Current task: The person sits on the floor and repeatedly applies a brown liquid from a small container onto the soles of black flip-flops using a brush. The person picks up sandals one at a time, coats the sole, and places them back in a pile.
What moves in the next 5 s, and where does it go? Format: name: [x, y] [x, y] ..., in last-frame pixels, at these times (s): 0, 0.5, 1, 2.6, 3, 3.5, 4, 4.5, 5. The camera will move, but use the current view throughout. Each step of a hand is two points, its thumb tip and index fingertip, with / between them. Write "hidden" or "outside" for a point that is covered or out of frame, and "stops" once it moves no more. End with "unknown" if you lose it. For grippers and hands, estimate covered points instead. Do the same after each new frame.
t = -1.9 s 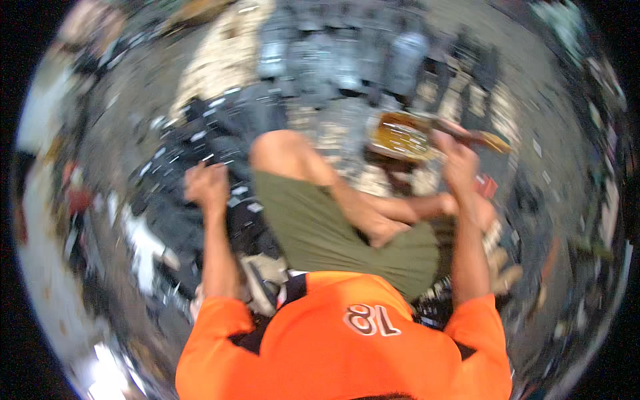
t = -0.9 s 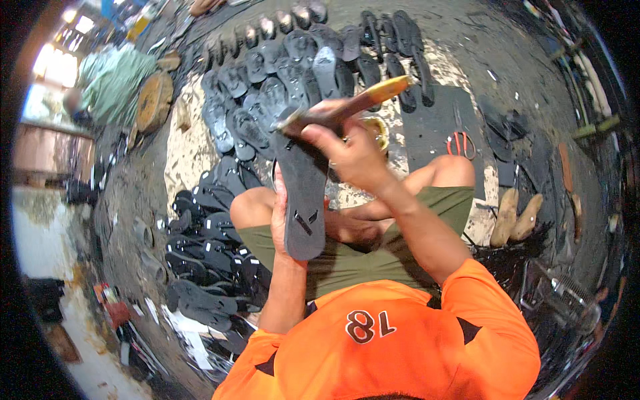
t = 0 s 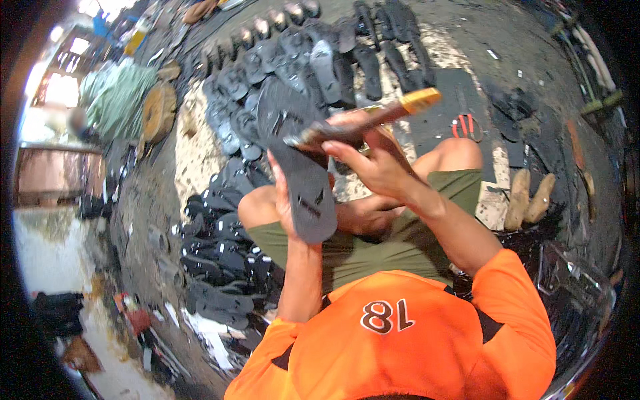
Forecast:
wooden brush with yellow tip: [355, 123] [341, 120] [485, 133] [411, 106] [387, 75] [338, 83] [337, 124] [334, 123] [490, 149]
black flip-flop: [298, 162] [317, 145] [351, 79] [350, 66] stops
black flip-flop: hidden hidden hidden [240, 209] [254, 199] [303, 189] [290, 175] [318, 155] [366, 100]
left hand: [268, 175]/[276, 148] [287, 149]/[298, 125] [334, 84]/[348, 82] [242, 239]/[231, 234] [234, 217]/[239, 195] [272, 210]/[274, 182] [258, 195]/[259, 166] [281, 163]/[289, 138] [344, 108]/[362, 105]
right hand: [330, 153]/[331, 129] [320, 160]/[319, 136] [458, 139]/[463, 123] [414, 110]/[421, 102] [353, 85]/[359, 78] [313, 112]/[319, 101] [306, 161]/[309, 136] [311, 159]/[308, 138] [451, 158]/[459, 135]

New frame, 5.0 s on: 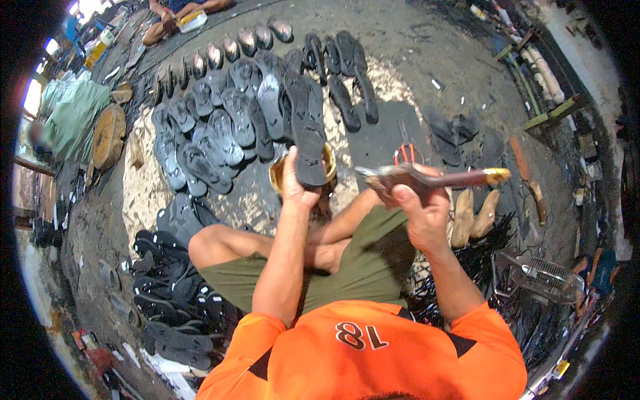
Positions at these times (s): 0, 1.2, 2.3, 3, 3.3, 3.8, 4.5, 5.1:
wooden brush with yellow tip: [432, 181] [302, 154] [287, 172] [288, 169] [303, 237] [312, 219] [441, 168] [347, 129]
black flip-flop: [308, 135] [319, 91] stops
black flip-flop: hidden [146, 319] [255, 226] [246, 221] [229, 203] [264, 178] [337, 93] [337, 93]
left hand: [288, 145]/[305, 141] [138, 316]/[138, 315] [229, 239]/[240, 213] [216, 228]/[227, 206] [206, 207]/[218, 188] [246, 180]/[273, 171] [325, 138]/[331, 146] [162, 282]/[156, 287]
right hand: [393, 194]/[401, 171] [294, 169]/[299, 158] [256, 197]/[259, 176] [262, 198]/[264, 180] [278, 261]/[276, 244] [294, 239]/[291, 224] [422, 169]/[424, 159] [332, 135]/[331, 134]

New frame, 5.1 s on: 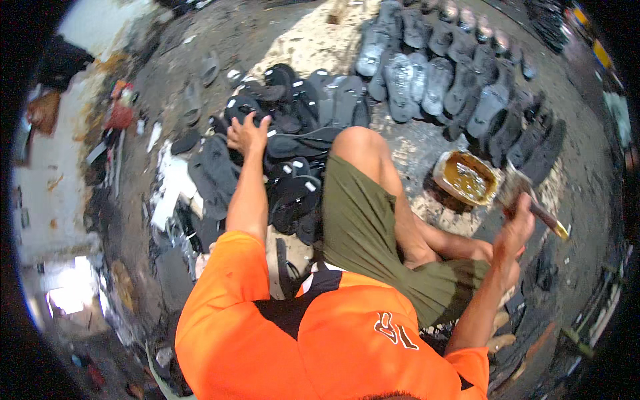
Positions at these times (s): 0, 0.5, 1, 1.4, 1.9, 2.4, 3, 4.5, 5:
wooden brush with yellow tip: [532, 203] [475, 173] [554, 205] [513, 189] [544, 182] [457, 244] [474, 223] [536, 208] [493, 175]
black flip-flop: [245, 115] [296, 105] [403, 154] [449, 187] [446, 193] [442, 147] [456, 146] hidden [387, 50]
black flip-flop: hidden hidden hidden hidden hidden hidden hidden [209, 192] [336, 161]
left hand: [265, 118]/[253, 116] [275, 118]/[265, 99] [367, 140]/[378, 120] [422, 168]/[441, 150] [413, 175]/[427, 152] [416, 126]/[428, 108] [436, 121]/[462, 138] [207, 198]/[206, 203] [321, 201]/[313, 171]
right hand: [524, 196]/[519, 190] [470, 177]/[475, 174] [538, 186]/[536, 183] [486, 178]/[499, 167] [519, 172]/[529, 162] [430, 239]/[444, 225] [450, 225]/[460, 207] [522, 190]/[511, 195] [479, 173]/[484, 165]

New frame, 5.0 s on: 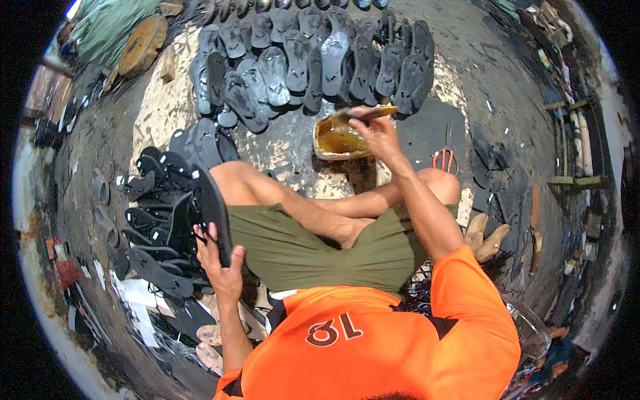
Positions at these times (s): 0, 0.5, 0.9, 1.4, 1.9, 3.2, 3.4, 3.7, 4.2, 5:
wooden brush with yellow tip: [366, 115] [440, 103] [367, 122] [392, 92] [335, 203] [450, 136] [460, 132] [399, 108] [387, 107] [405, 108]
black flip-flop: [212, 212] [245, 170] [299, 180] [288, 173] [259, 147] [251, 78] stops
black flip-flop: hidden hidden hidden hidden [160, 278] [160, 278] [157, 277] [154, 275] [168, 250] [175, 278]
left hand: [229, 250]/[205, 231] [218, 184]/[228, 159] [268, 181]/[287, 158] [248, 186]/[276, 166] [232, 149]/[246, 124] [189, 127]/[219, 144] [126, 253]/[140, 250] [174, 283]/[162, 291] [166, 278]/[151, 271] [171, 292]/[150, 305]
right hand: [351, 124]/[351, 114] [414, 92]/[408, 92] [327, 138]/[334, 118] [349, 109]/[356, 90] [309, 220]/[307, 199] [431, 132]/[434, 127] [441, 123]/[439, 141] [378, 120]/[380, 121] [373, 119]/[374, 110] [390, 113]/[392, 103]

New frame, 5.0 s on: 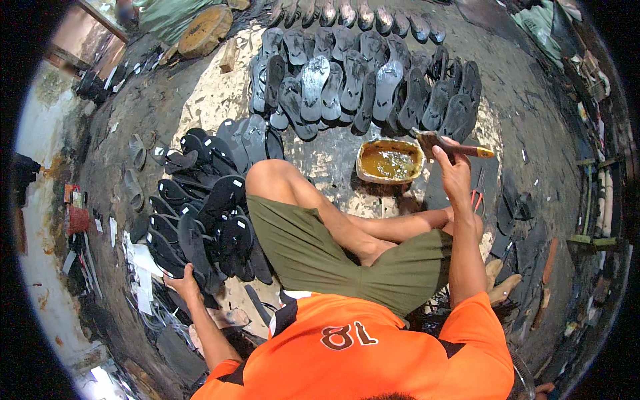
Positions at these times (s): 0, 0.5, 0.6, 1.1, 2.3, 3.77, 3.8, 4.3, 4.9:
wooden brush with yellow tip: [453, 148] [466, 160] [471, 162] [487, 170] [418, 158] [520, 244] [515, 239] [496, 197] [501, 199]
black flip-flop: [194, 250] [257, 203] [260, 192] [255, 172] [331, 166] [417, 100] stops
left hand: [185, 261]/[160, 267] [267, 232]/[245, 198] [267, 227]/[239, 197] [258, 202]/[252, 181] [300, 167]/[333, 154] [419, 86]/[424, 94] [410, 86]/[417, 95] [267, 145]/[251, 142] [234, 165]/[232, 162]
right hand: [439, 149]/[442, 141] [449, 157]/[451, 149] [453, 159]/[455, 151] [477, 159]/[473, 156] [377, 174]/[390, 152] [503, 234]/[511, 226] [499, 228]/[507, 221] [477, 189]/[481, 182] [479, 189]/[482, 184]

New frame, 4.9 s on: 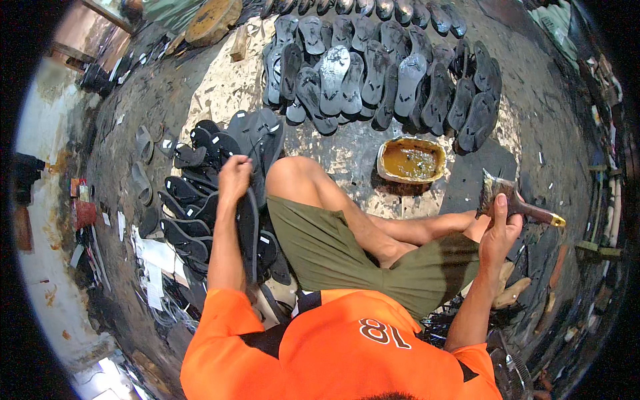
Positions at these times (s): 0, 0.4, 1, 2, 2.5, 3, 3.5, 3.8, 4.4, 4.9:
wooden brush with yellow tip: [522, 207] [418, 155] [530, 167] [482, 143] [397, 235] [417, 210] [436, 195] [519, 222] [510, 187] [414, 150]
black flip-flop: [249, 215] [213, 193] [257, 198] [351, 186] [322, 143] [351, 134] [377, 158] [392, 88] [398, 78] [398, 78]
left hand: [246, 162]/[244, 159] [195, 203]/[185, 196] [261, 206]/[248, 181] [326, 203]/[342, 175] [305, 146]/[335, 127] [344, 136]/[370, 130] [368, 149]/[389, 139] [379, 85]/[390, 90] [212, 230]/[207, 228] [219, 248]/[204, 235]
right hand: [502, 196]/[504, 190] [417, 164]/[423, 157] [513, 159]/[510, 156] [441, 149]/[445, 128] [366, 247]/[366, 226] [381, 217]/[392, 196] [414, 203]/[415, 188] [493, 212]/[502, 200] [495, 181]/[489, 187] [411, 160]/[419, 157]

